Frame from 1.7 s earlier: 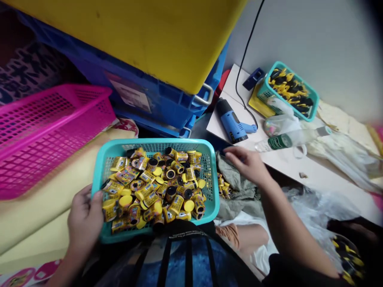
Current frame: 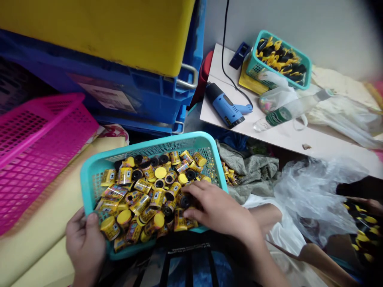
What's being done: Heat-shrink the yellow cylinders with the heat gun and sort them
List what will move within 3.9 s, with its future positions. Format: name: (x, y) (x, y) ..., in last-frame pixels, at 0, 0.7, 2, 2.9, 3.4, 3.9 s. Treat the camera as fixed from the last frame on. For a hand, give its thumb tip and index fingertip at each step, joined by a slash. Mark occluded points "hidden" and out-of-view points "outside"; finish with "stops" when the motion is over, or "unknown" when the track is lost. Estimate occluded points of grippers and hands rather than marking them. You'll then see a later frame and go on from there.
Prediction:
teal plastic basket of yellow cylinders: (153, 194) hidden (158, 182) stops
small yellow labeled cylinder: hidden (198, 182) (150, 215) (167, 197) (178, 189) (169, 215)
right hand: (181, 217)/(179, 194) (194, 196)/(198, 177) (149, 228)/(147, 210) (167, 212)/(163, 189) (177, 201)/(173, 182) (144, 240)/(150, 200)

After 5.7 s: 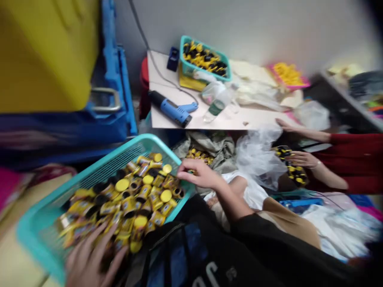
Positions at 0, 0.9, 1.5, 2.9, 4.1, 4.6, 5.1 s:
small yellow labeled cylinder: hidden (170, 183) (165, 184) (146, 191) hidden hidden hidden
small yellow labeled cylinder: hidden (106, 245) (144, 204) hidden hidden hidden hidden
small yellow labeled cylinder: hidden hidden hidden hidden hidden (125, 229) (142, 213)
left hand: (123, 241)/(122, 218) (104, 253)/(97, 246) (149, 215)/(141, 198) (142, 197)/(140, 190) (139, 237)/(151, 215) (125, 236)/(122, 223) (139, 226)/(134, 211)
right hand: (173, 178)/(177, 178) (174, 197)/(168, 179) (168, 193)/(160, 181) (150, 202)/(143, 182) (166, 209)/(160, 191) (166, 205)/(160, 192) (157, 206)/(152, 185)

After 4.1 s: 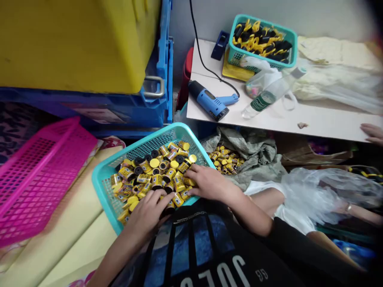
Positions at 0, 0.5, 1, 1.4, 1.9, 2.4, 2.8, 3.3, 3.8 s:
small yellow labeled cylinder: hidden (188, 181) (184, 175) (182, 171) hidden hidden hidden hidden hidden
small yellow labeled cylinder: hidden (154, 197) (169, 189) (171, 183) hidden hidden hidden hidden hidden
left hand: (163, 208)/(174, 195) (154, 202)/(153, 191) (165, 198)/(162, 185) (170, 189)/(162, 181) (167, 185)/(170, 178) (158, 187)/(158, 178) (161, 189)/(158, 178) (163, 189)/(163, 177) (166, 184)/(163, 174)
right hand: (188, 194)/(185, 177) (190, 190)/(185, 176) (182, 186)/(180, 168) (179, 182)/(178, 164) (226, 154)/(228, 144) (196, 192)/(197, 182) (183, 192)/(178, 171) (182, 186)/(182, 170) (184, 180)/(183, 172)

